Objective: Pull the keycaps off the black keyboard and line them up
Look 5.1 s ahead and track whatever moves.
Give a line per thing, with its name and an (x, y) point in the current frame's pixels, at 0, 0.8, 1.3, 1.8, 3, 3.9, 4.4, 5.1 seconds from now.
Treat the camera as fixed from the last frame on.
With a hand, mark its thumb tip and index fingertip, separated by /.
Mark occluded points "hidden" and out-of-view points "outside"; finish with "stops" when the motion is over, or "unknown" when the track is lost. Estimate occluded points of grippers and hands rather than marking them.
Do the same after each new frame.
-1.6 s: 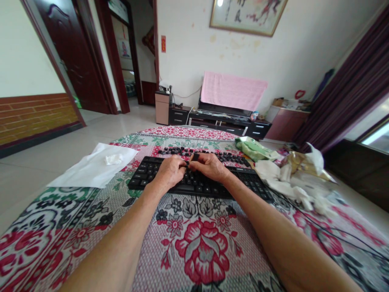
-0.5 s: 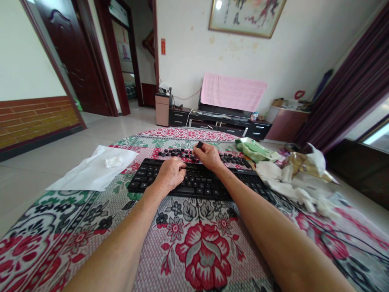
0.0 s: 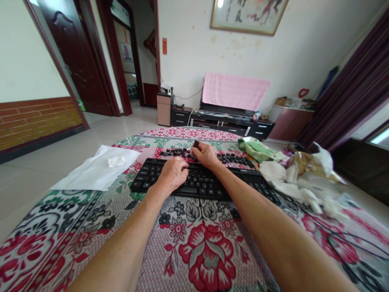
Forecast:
black-handled keycap puller: (196, 144) (195, 145) (196, 152) (191, 159) (195, 156) (188, 144) (193, 141) (186, 157)
left hand: (186, 168)/(190, 168) (186, 168)/(190, 168) (181, 169)/(183, 166) (180, 169)/(182, 166) (181, 168)/(183, 168) (181, 168)/(183, 169) (181, 168)/(183, 169) (175, 170)/(179, 171)
right hand: (193, 148)/(193, 152) (192, 149)/(192, 152) (190, 157)/(190, 162) (188, 165)/(187, 169) (191, 160)/(190, 164) (185, 149)/(186, 153) (188, 146)/(187, 150) (182, 164)/(181, 168)

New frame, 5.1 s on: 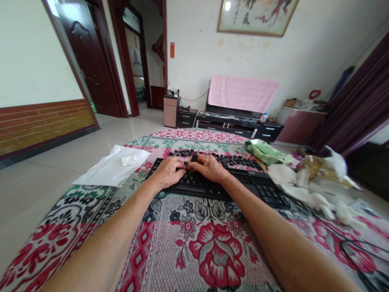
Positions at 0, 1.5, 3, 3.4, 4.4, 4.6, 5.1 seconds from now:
black-handled keycap puller: (194, 158) (191, 147) (192, 154) (189, 158) (192, 158) (189, 160) (200, 150)
right hand: (191, 165)/(190, 168) (187, 152)/(187, 153) (187, 162)/(188, 164) (185, 165)/(185, 167) (186, 164)/(186, 168) (186, 165)/(185, 169) (193, 154)/(193, 157)

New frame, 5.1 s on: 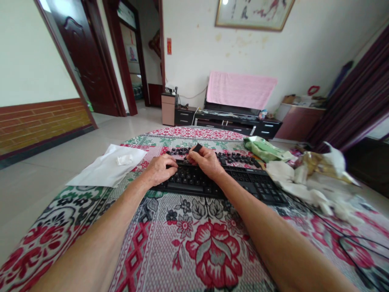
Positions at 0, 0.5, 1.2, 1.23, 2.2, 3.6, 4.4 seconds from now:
black-handled keycap puller: (197, 148) (187, 141) (183, 144) (183, 144) (183, 148) (194, 143) (179, 142)
right hand: (190, 152)/(190, 155) (184, 145)/(183, 147) (181, 147)/(181, 150) (181, 147)/(181, 150) (178, 154)/(178, 156) (186, 145)/(186, 147) (177, 146)/(176, 149)

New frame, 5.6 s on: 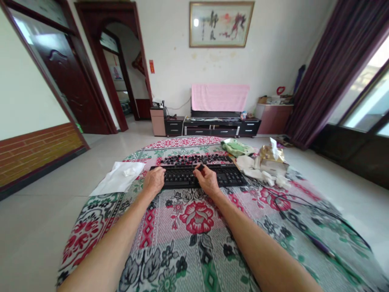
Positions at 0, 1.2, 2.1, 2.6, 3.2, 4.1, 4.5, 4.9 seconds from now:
left hand: (163, 173)/(166, 172) (157, 175)/(161, 173) (152, 176)/(154, 163) (156, 176)/(159, 168) (157, 176)/(161, 173) (158, 177)/(163, 174) (158, 177)/(163, 175) (158, 174)/(159, 170)

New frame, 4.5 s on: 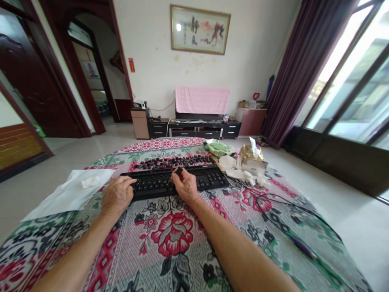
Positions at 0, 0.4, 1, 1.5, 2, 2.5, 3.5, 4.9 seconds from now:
left hand: (129, 186)/(136, 182) (129, 181)/(132, 177) (129, 182)/(131, 180) (128, 184)/(130, 181) (119, 183)/(124, 176) (116, 182)/(119, 170) (118, 183)/(122, 172) (121, 185)/(126, 175)

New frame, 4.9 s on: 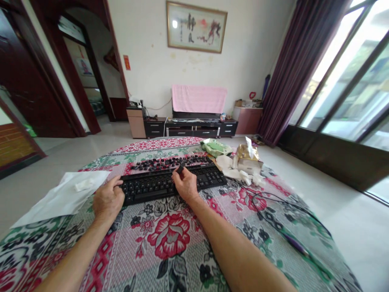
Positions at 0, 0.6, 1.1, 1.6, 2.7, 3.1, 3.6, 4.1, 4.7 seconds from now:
black-handled keycap puller: (180, 170) (183, 169) (153, 164) (143, 171) (141, 171) (143, 169) (148, 165) (155, 153) (171, 139)
black keycap: hidden hidden hidden hidden hidden hidden hidden (149, 162) (161, 149)
left hand: (117, 187)/(122, 177) (120, 186)/(125, 176) (122, 185)/(128, 178) (123, 185)/(129, 178) (124, 186)/(130, 177) (124, 185)/(130, 178) (124, 185)/(130, 178) (129, 181)/(134, 175) (130, 183)/(137, 173)
right hand: (175, 172)/(173, 174) (178, 170)/(178, 171) (147, 168)/(148, 169) (138, 176)/(138, 178) (138, 175)/(137, 177) (139, 174)/(139, 176) (143, 168)/(144, 171) (151, 158)/(152, 160) (165, 141)/(166, 143)

